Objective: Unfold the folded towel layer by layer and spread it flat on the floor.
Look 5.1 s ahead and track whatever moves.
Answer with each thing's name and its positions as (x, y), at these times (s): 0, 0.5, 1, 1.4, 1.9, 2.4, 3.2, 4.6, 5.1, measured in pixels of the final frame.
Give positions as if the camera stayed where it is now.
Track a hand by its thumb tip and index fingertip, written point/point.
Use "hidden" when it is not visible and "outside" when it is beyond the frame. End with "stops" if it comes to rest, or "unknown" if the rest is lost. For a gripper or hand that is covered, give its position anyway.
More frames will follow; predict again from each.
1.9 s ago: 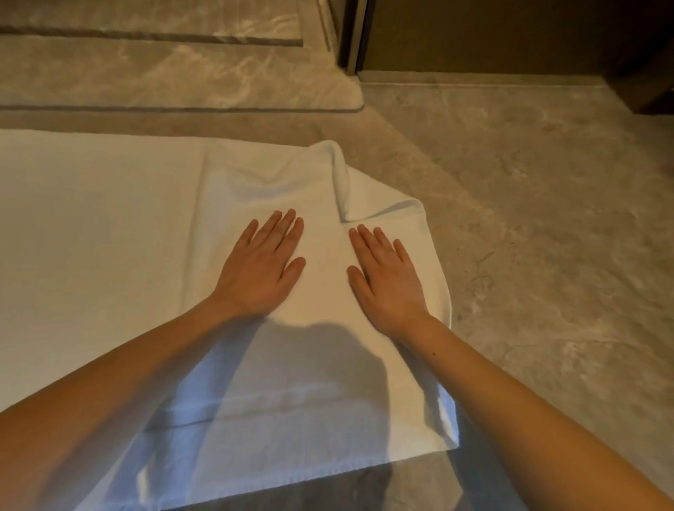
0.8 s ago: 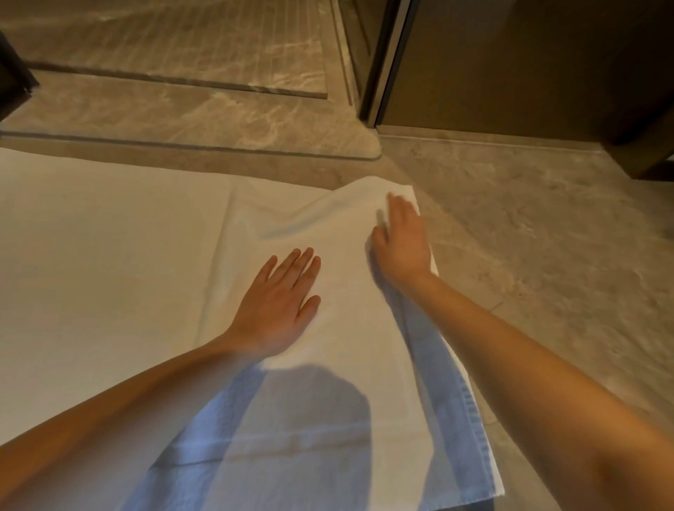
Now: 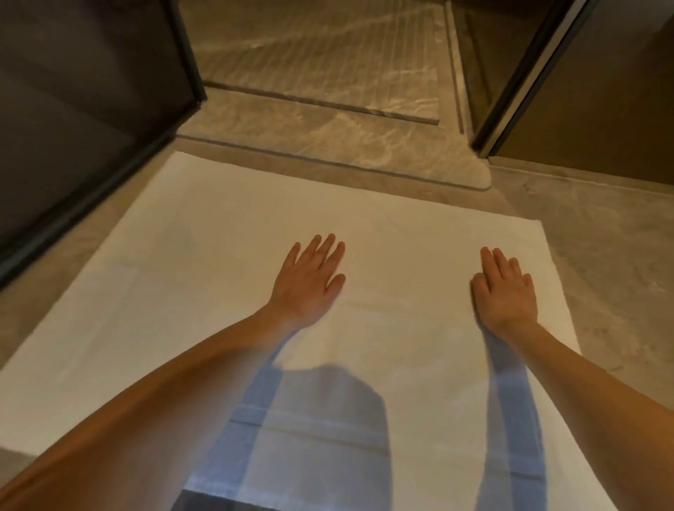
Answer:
white towel: (311, 332) (317, 303) stops
left hand: (340, 272)/(340, 241) (234, 223)/(232, 196) (185, 218)/(170, 193) (240, 198)/(246, 176) (210, 181)/(203, 159) (159, 235)/(152, 209) (129, 281)/(125, 249) (222, 403)/(231, 351) (262, 430)/(270, 377)
right hand: (482, 272)/(493, 251) (269, 220)/(277, 194) (276, 221)/(289, 196) (275, 222)/(288, 196) (275, 222)/(286, 196) (275, 224)/(288, 197) (201, 286)/(218, 252) (318, 386)/(344, 342) (400, 415)/(423, 373)

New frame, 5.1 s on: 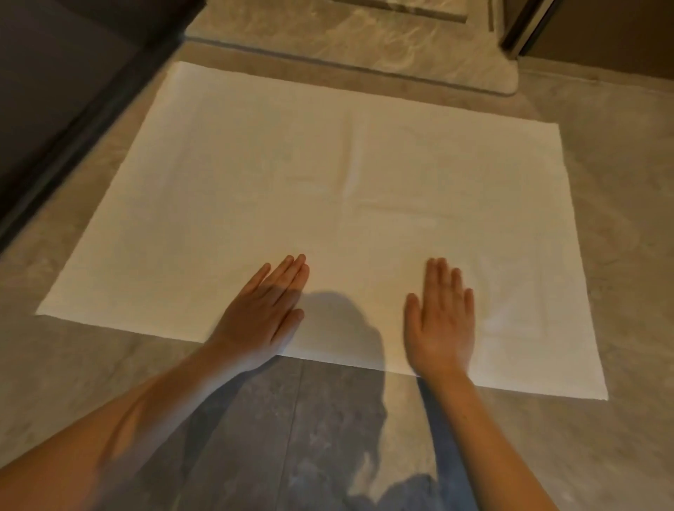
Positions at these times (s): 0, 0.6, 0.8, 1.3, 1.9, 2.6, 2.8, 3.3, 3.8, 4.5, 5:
left hand: (300, 306)/(303, 267) (287, 175)/(288, 144) (282, 170)/(283, 141) (294, 152)/(295, 124) (316, 131)/(317, 106) (435, 138)/(437, 111) (427, 149)/(429, 122) (428, 151)/(435, 122) (431, 152)/(434, 125) (416, 189)/(421, 164) (416, 188)/(421, 161)
right hand: (417, 296)/(438, 264) (296, 173)/(303, 139) (294, 167)/(301, 140) (430, 179)/(454, 158) (428, 137)/(440, 117) (453, 145)/(468, 123) (476, 151)/(488, 128) (425, 138)/(427, 114) (548, 161)/(569, 143) (463, 191)/(483, 165) (547, 212)/(571, 192)

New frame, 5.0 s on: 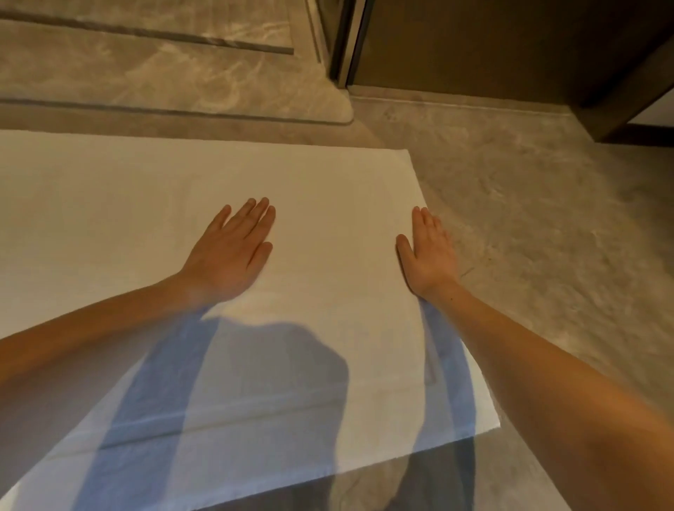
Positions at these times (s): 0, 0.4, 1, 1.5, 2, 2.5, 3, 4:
left hand: (264, 241)/(266, 208) (300, 330)/(303, 287) (314, 346)/(315, 299) (333, 391)/(330, 338) (316, 294)/(317, 257) (257, 291)/(254, 247) (289, 403)/(304, 345) (171, 391)/(163, 335)
right hand: (403, 236)/(420, 211) (282, 298)/(285, 261) (423, 314)/(442, 284) (439, 369)/(456, 332) (330, 277)/(337, 245) (328, 286)/(333, 251) (328, 286)/(334, 251) (295, 364)/(309, 316)

